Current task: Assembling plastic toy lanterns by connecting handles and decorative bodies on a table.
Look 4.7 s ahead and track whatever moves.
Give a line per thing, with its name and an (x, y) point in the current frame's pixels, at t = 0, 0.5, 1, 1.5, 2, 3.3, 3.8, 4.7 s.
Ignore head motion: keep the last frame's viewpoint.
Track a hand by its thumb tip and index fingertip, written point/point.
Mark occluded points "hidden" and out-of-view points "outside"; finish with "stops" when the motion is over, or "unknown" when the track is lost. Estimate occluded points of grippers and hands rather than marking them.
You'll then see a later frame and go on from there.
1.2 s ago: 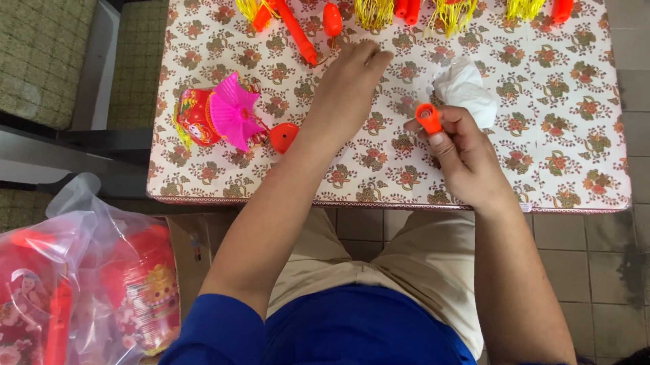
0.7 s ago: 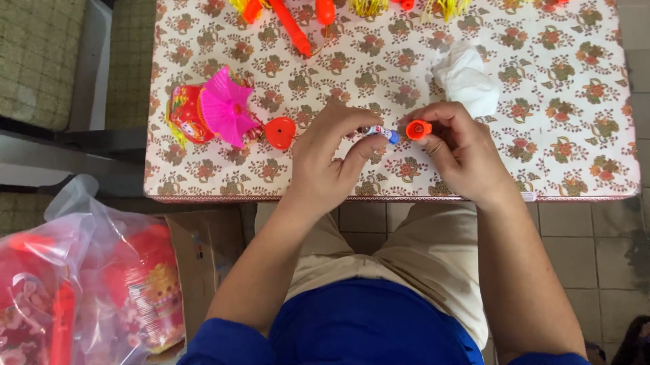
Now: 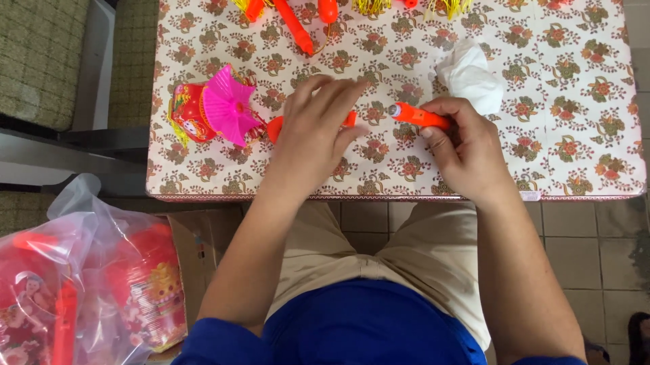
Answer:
orange plastic handle tube: (425, 118) (411, 119) (405, 132) (407, 142) stops
small blue and silver battery: (395, 111) (374, 119) hidden hidden hidden hidden hidden hidden
orange wired handle cap: (348, 119) (356, 124) (365, 135) (366, 142) (365, 141) (363, 144) stops
left hand: (364, 127)/(364, 86) (361, 133)/(363, 111) (366, 143)/(370, 119) (369, 148)/(372, 131) (367, 148)/(371, 132) (374, 151)/(374, 119) (374, 154)/(372, 134) (373, 153)/(373, 133)
right hand: (427, 127)/(427, 111) (419, 128)/(418, 115) (403, 135)/(405, 129) (405, 147)/(409, 129) (401, 148)/(410, 138) (403, 150)/(408, 137) (402, 151)/(407, 139) (395, 153)/(404, 134)

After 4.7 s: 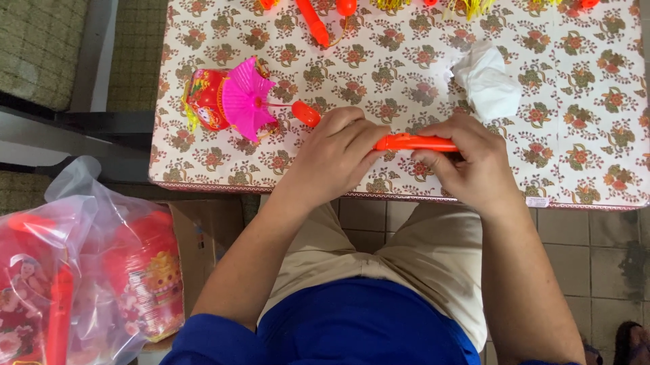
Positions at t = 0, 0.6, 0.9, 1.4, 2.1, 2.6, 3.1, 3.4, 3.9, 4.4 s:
orange plastic handle tube: (425, 143) (422, 147) (423, 151) (425, 154) (444, 137) (456, 120) (451, 128) (452, 133) (438, 160) (445, 180)
red toy lantern with pink top: (229, 98) (229, 98) (229, 98) (229, 98) (229, 98) (266, 101) (260, 99) (264, 99) (268, 109) (268, 109)
orange wired handle cap: (380, 143) (382, 146) (388, 152) (397, 138) (408, 122) (437, 103) (433, 115) (433, 122) (406, 141) (409, 168)
left hand: (388, 150)/(390, 129) (384, 148)/(390, 135) (385, 146)/(394, 139) (391, 149)/(397, 145) (249, 143)/(195, 63) (272, 117)/(244, 65) (250, 110)/(234, 68) (252, 109)/(234, 68) (300, 163)/(292, 156) (358, 136)/(370, 135)
right hand: (410, 151)/(421, 132) (404, 158)/(410, 137) (402, 157)/(405, 145) (400, 164)/(406, 151) (425, 136)/(427, 136) (461, 125)/(451, 131) (455, 134)/(453, 137) (452, 136)/(453, 139) (426, 163)/(424, 157) (433, 183)/(431, 177)

